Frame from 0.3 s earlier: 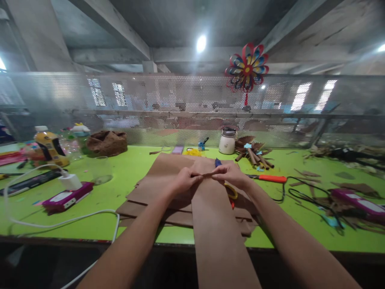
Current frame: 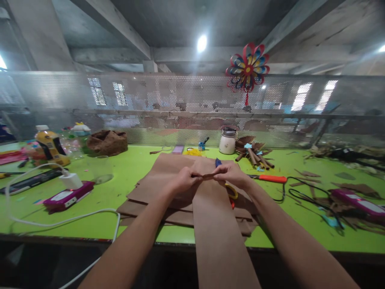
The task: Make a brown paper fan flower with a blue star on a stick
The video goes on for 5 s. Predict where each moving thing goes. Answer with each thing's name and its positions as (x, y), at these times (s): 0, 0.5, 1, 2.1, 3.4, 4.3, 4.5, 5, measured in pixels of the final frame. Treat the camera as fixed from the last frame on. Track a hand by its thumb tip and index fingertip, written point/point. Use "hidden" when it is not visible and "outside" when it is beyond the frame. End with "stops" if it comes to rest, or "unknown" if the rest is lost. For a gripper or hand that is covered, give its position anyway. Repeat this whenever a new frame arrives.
long brown paper strip: (218, 229) (217, 229) (216, 231) (213, 227) (211, 226) (213, 230) (216, 232) (220, 233)
left hand: (202, 179)/(205, 181) (204, 175)/(204, 183) (205, 178)/(206, 187) (205, 176)/(205, 179) (206, 173)/(206, 178) (205, 180)/(200, 187) stops

